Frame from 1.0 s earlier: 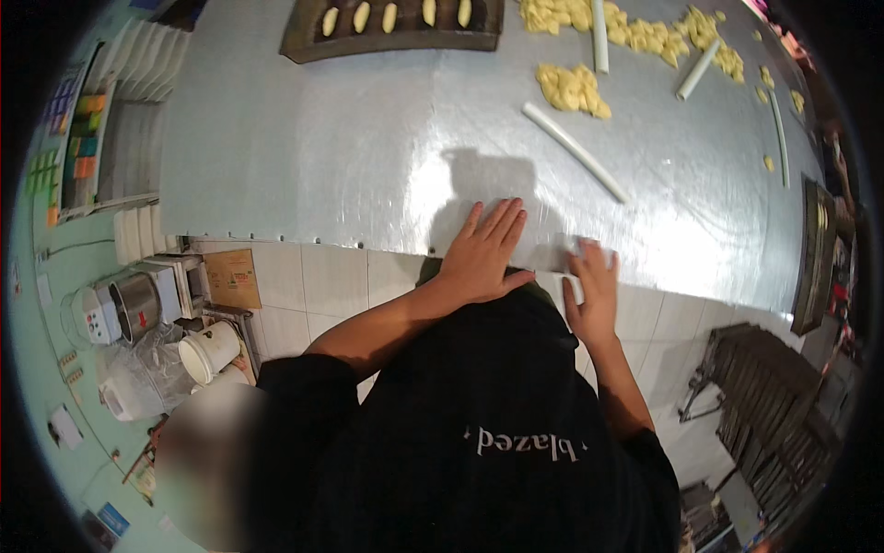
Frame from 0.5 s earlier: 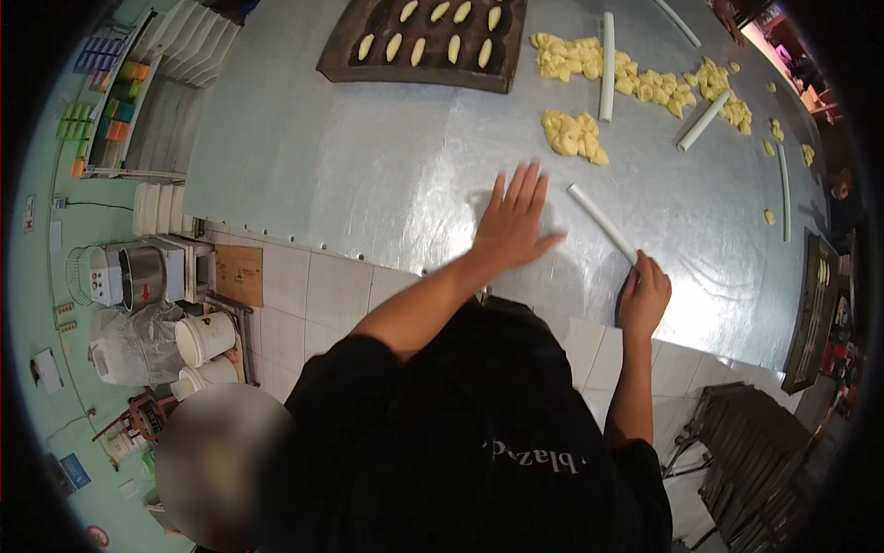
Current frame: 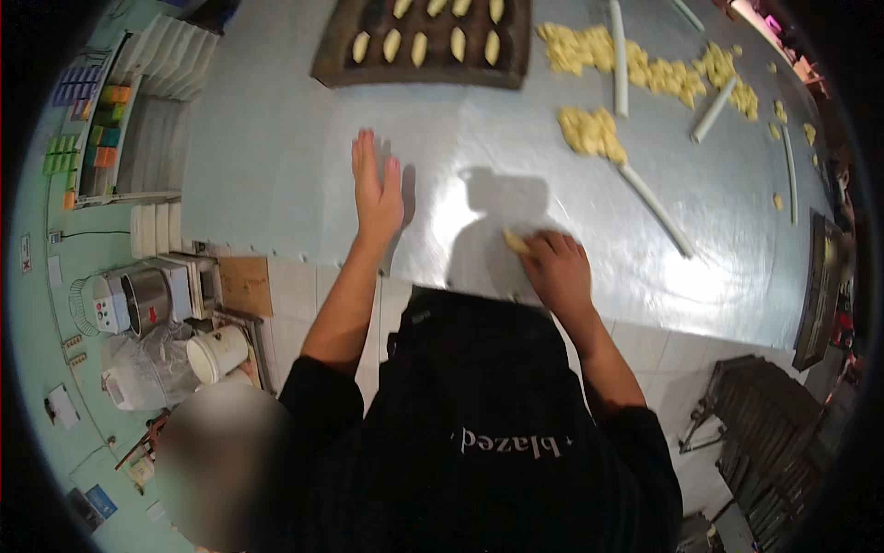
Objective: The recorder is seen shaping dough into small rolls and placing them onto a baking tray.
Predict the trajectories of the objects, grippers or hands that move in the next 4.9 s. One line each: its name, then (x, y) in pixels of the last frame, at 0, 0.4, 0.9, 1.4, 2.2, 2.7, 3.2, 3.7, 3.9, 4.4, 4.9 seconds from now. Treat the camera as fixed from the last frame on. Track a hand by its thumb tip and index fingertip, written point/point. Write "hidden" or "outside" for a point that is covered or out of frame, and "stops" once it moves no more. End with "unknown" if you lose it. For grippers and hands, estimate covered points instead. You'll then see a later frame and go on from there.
dark metal baking tray: (423, 35) (423, 35) (423, 35) (423, 35) (381, 74) (395, 114) stops
small yellow dough roll: (517, 243) (501, 206) (378, 10) (353, 151) stops
small yellow dough roll: (402, 7) (402, 7) (402, 7) (402, 7) (402, 7) (402, 7) (394, 134) stops
small yellow dough roll: (437, 6) (437, 6) (437, 6) (437, 6) (437, 6) (430, 121) (395, 122) stops
small yellow dough roll: (461, 6) (461, 6) (461, 6) (461, 6) (461, 6) (461, 6) (461, 6) (461, 6) (474, 113) (439, 114) (439, 114)
small yellow dough roll: hidden (334, 100) (334, 100) (334, 100) (334, 100) (334, 100) (334, 100) (334, 100) (334, 100) (334, 100) (357, 102)
left hand: (394, 160)/(370, 131) (303, 132)/(283, 122) (314, 140)/(290, 126) (314, 140)/(292, 124) (301, 134)/(292, 121) (307, 119)/(300, 104) (304, 149)/(304, 125) (308, 155)/(309, 125) (312, 155)/(310, 124) (311, 146)/(303, 121) (340, 97)/(361, 95)
right hand: (530, 259)/(531, 241) (470, 209)/(487, 202) (400, 22)/(413, 13) (398, 17)/(417, 12) (363, 218)/(376, 220) (432, 126)/(448, 124) (387, 138)/(405, 130) (421, 119)/(440, 107) (458, 116)/(475, 107) (449, 138)/(473, 119) (447, 222)/(454, 205)

